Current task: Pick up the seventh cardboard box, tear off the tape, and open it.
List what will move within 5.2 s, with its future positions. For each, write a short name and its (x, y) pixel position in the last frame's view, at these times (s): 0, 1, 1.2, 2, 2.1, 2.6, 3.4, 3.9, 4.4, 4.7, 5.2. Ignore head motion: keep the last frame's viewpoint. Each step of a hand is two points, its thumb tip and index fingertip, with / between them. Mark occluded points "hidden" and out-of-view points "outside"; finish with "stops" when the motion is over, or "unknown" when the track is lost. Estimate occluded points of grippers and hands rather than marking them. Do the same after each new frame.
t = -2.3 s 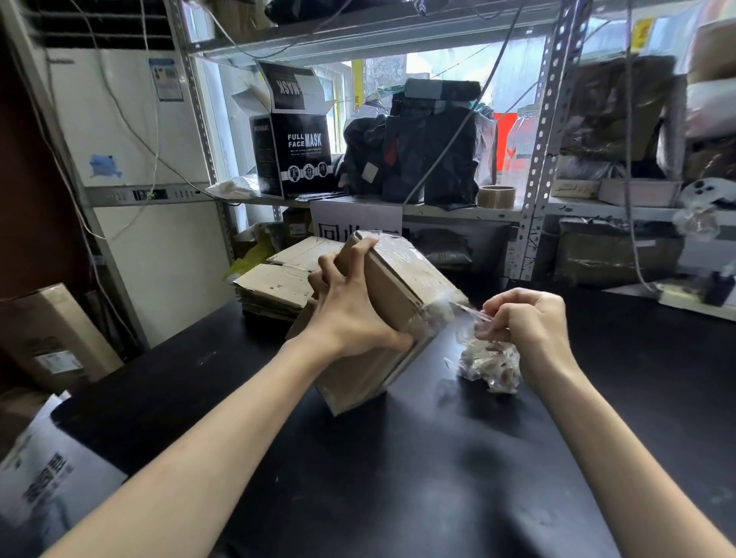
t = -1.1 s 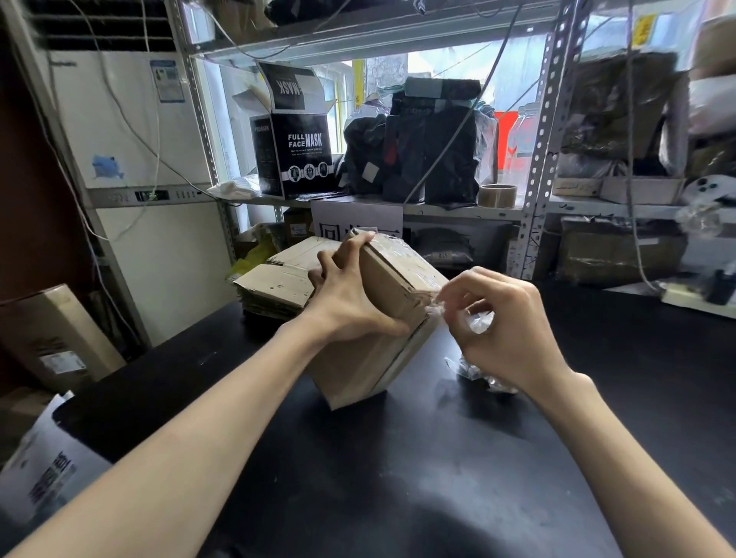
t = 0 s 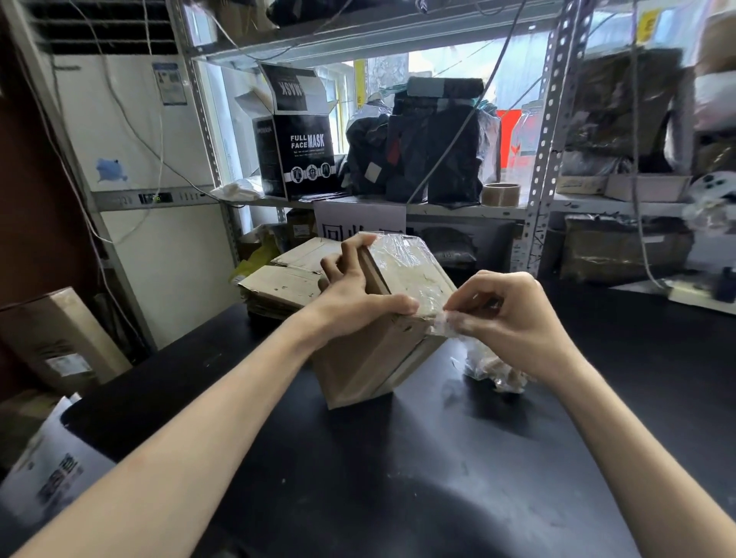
small brown cardboard box: (379, 322) (399, 320) (387, 318) (388, 319) (387, 320) (392, 320) (390, 322) (399, 324) (393, 322) (388, 324) (380, 324)
strip of clear packing tape: (439, 323) (452, 333) (440, 328) (436, 341) (435, 343) (441, 340) (440, 339) (454, 349) (441, 349) (435, 345) (429, 338)
left hand: (417, 302)/(380, 239) (444, 303)/(418, 238) (434, 304)/(396, 235) (425, 314)/(401, 242) (423, 313)/(400, 243) (437, 313)/(410, 239) (429, 310)/(403, 240) (445, 319)/(423, 240) (439, 319)/(415, 241) (433, 313)/(406, 239) (423, 314)/(390, 241)
right hand: (440, 323)/(445, 313) (452, 325)/(460, 305) (444, 312)/(449, 295) (418, 318)/(448, 311) (419, 321)/(447, 309) (425, 321)/(450, 291) (422, 324)/(449, 309) (448, 336)/(464, 323) (444, 327)/(450, 328) (432, 317)/(445, 317) (414, 322)/(435, 309)

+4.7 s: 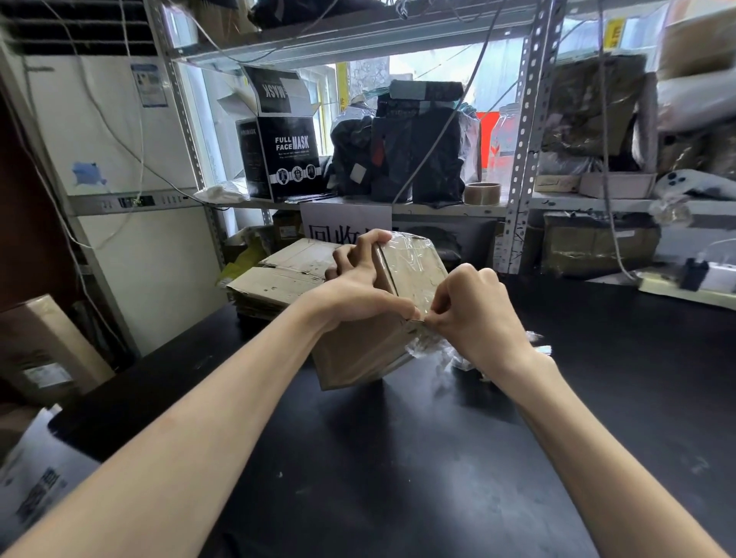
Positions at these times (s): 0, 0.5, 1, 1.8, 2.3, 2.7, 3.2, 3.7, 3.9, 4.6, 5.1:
small brown cardboard box: (379, 319) (372, 319) (364, 320) (365, 317) (365, 319) (364, 319) (369, 314) (349, 322) (350, 323) (351, 326) (360, 326)
strip of clear packing tape: (424, 337) (419, 330) (414, 331) (406, 308) (406, 310) (416, 313) (423, 319) (409, 309) (411, 295) (408, 296) (401, 308)
left hand: (422, 307)/(394, 237) (413, 308)/(379, 239) (402, 302)/(365, 239) (405, 293)/(363, 233) (407, 291)/(368, 234) (407, 290)/(368, 233) (412, 337)/(363, 227) (376, 321)/(321, 238) (382, 320)/(326, 234) (383, 298)/(312, 239) (385, 292)/(310, 257)
right hand: (421, 311)/(433, 310) (404, 316)/(424, 303) (422, 302)/(426, 308) (398, 287)/(418, 287) (421, 284)/(426, 281) (432, 282)/(443, 271) (428, 290)/(425, 285) (414, 286)/(421, 285) (379, 298)/(421, 270) (428, 294)/(422, 297) (409, 320)/(412, 300)

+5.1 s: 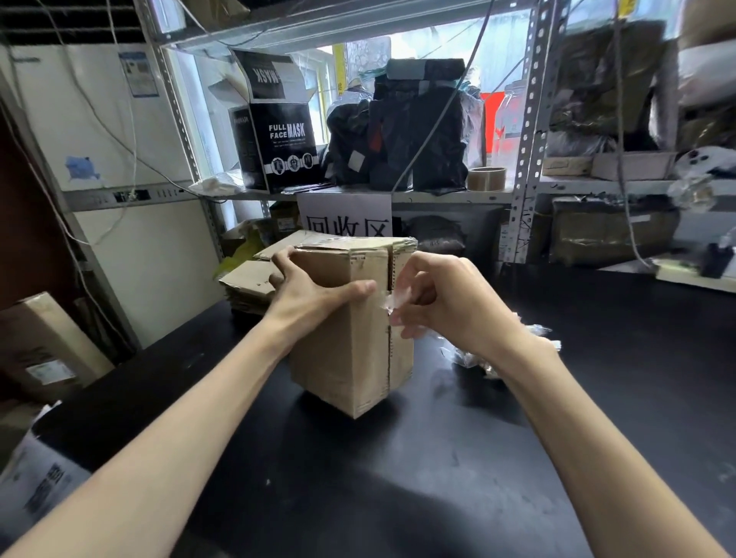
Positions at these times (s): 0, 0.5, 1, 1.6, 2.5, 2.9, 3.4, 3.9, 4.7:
small brown cardboard box: (351, 322) (353, 323) (357, 324) (364, 320) (371, 311) (362, 309) (372, 313) (367, 301) (364, 299)
strip of clear packing tape: (393, 303) (399, 281) (414, 276) (416, 271) (410, 291) (399, 296) (399, 313) (399, 307) (392, 320)
left hand: (376, 286)/(298, 249) (373, 271)/(310, 244) (379, 283)/(303, 239) (387, 288)/(319, 248) (382, 272)/(333, 252) (365, 302)/(322, 262) (385, 305)/(339, 256) (375, 316)/(327, 265) (370, 296)/(324, 254)
right hand: (403, 316)/(405, 294) (412, 267)/(411, 277) (411, 273)/(439, 259) (417, 276)/(424, 267) (420, 271)/(433, 273) (412, 290)/(399, 281) (397, 328)/(430, 290) (388, 320)/(404, 294) (393, 329)/(392, 313)

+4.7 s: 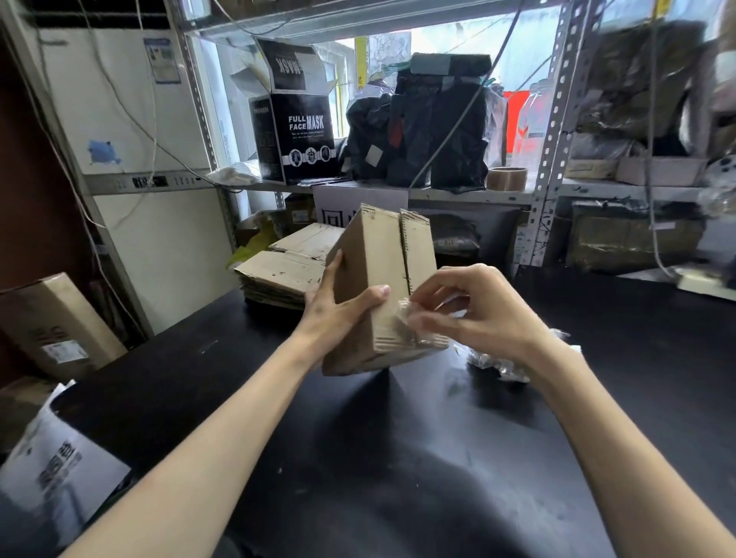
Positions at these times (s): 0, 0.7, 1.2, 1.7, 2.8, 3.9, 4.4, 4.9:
small brown cardboard box: (383, 293) (388, 291) (376, 293) (349, 285) (361, 287) (356, 298) (356, 297) (350, 298)
strip of clear packing tape: (412, 315) (419, 325) (407, 328) (410, 311) (423, 302) (419, 298) (411, 298) (402, 313)
left hand: (392, 290)/(343, 246) (396, 290)/(351, 245) (385, 279)/(334, 248) (378, 266)/(310, 250) (402, 259)/(329, 247) (380, 266)/(309, 256) (378, 277)/(309, 258) (392, 289)/(308, 254)
right hand: (412, 325)/(412, 309) (431, 327)/(437, 304) (412, 326)/(404, 327) (379, 327)/(387, 313) (399, 310)/(393, 288) (433, 291)/(438, 296) (397, 300)/(406, 286) (405, 320)/(396, 306)

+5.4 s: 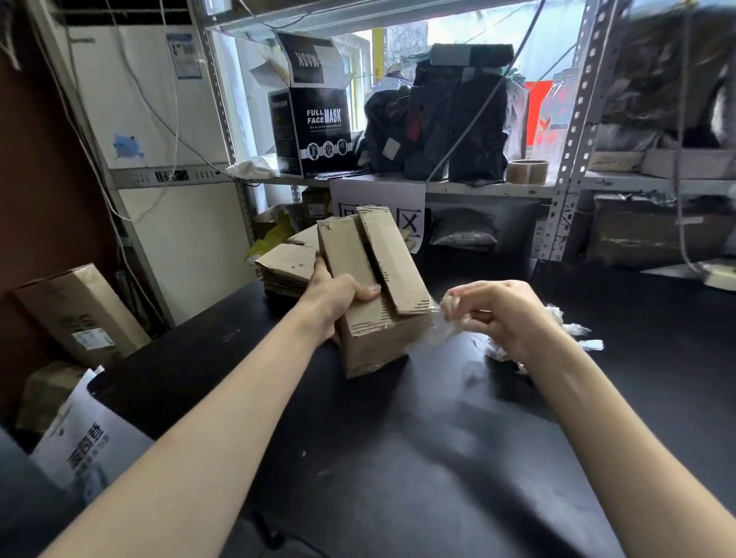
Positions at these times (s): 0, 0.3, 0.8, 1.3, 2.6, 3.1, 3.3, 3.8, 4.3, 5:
small brown cardboard box: (374, 293) (379, 290) (383, 292) (382, 292) (388, 294) (384, 295) (383, 306) (375, 312) (380, 318) (390, 347)
strip of clear packing tape: (440, 316) (438, 298) (441, 313) (441, 313) (514, 305) hidden hidden hidden hidden hidden
crumpled wad of used tape: (545, 337) (545, 337) (545, 337) (545, 337) (502, 340) (486, 377) stops
left hand: (374, 298)/(343, 260) (381, 278)/(321, 245) (416, 298)/(341, 243) (410, 299)/(341, 244) (398, 301)/(360, 250) (406, 327)/(354, 257) (402, 359)/(347, 278) (392, 349)/(309, 256) (376, 304)/(354, 249) (379, 374)/(371, 304)
right hand: (459, 322)/(446, 305) (433, 304)/(446, 277) (442, 320)/(452, 303) (442, 306)/(446, 307) (533, 318)/(530, 319) (459, 291)/(472, 287) (405, 296)/(420, 275) (418, 308)/(465, 265) (424, 352)/(433, 242) (411, 366)/(420, 321)

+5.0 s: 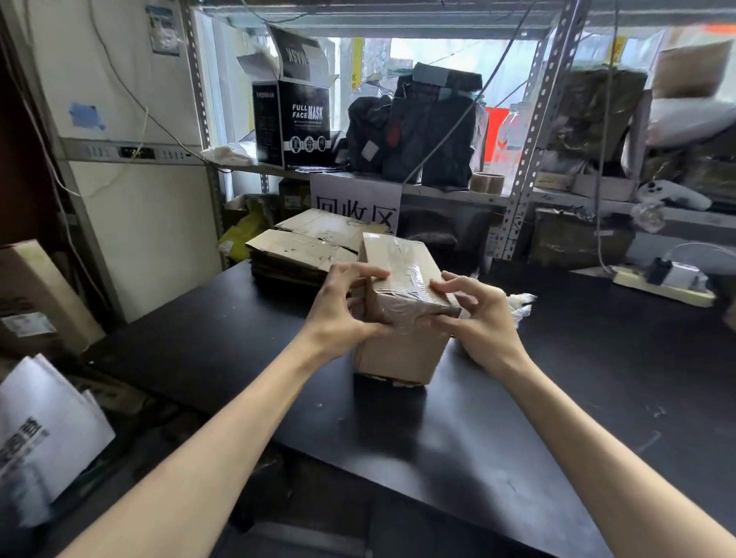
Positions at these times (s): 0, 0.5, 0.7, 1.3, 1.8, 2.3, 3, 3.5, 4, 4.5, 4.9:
small brown cardboard box: (403, 311) (394, 306) (400, 300) (399, 285) (395, 290) (404, 289) (399, 290) (391, 290) (401, 296) (385, 299) (386, 302)
left hand: (392, 333)/(388, 275) (405, 327)/(388, 257) (401, 335)/(372, 260) (374, 314)/(413, 234) (391, 245)/(389, 232) (390, 255)/(389, 242) (393, 255)/(386, 241) (385, 253)/(371, 238) (420, 304)/(393, 234) (405, 280)/(387, 237) (410, 295)/(372, 202)
right hand: (419, 326)/(429, 289) (392, 324)/(402, 274) (417, 298)/(433, 267) (419, 279)/(422, 246) (431, 258)/(434, 260) (438, 256)/(441, 245) (427, 272)/(433, 264) (401, 269)/(393, 266) (436, 264)/(436, 263) (409, 254)/(421, 206) (406, 267)/(411, 251)

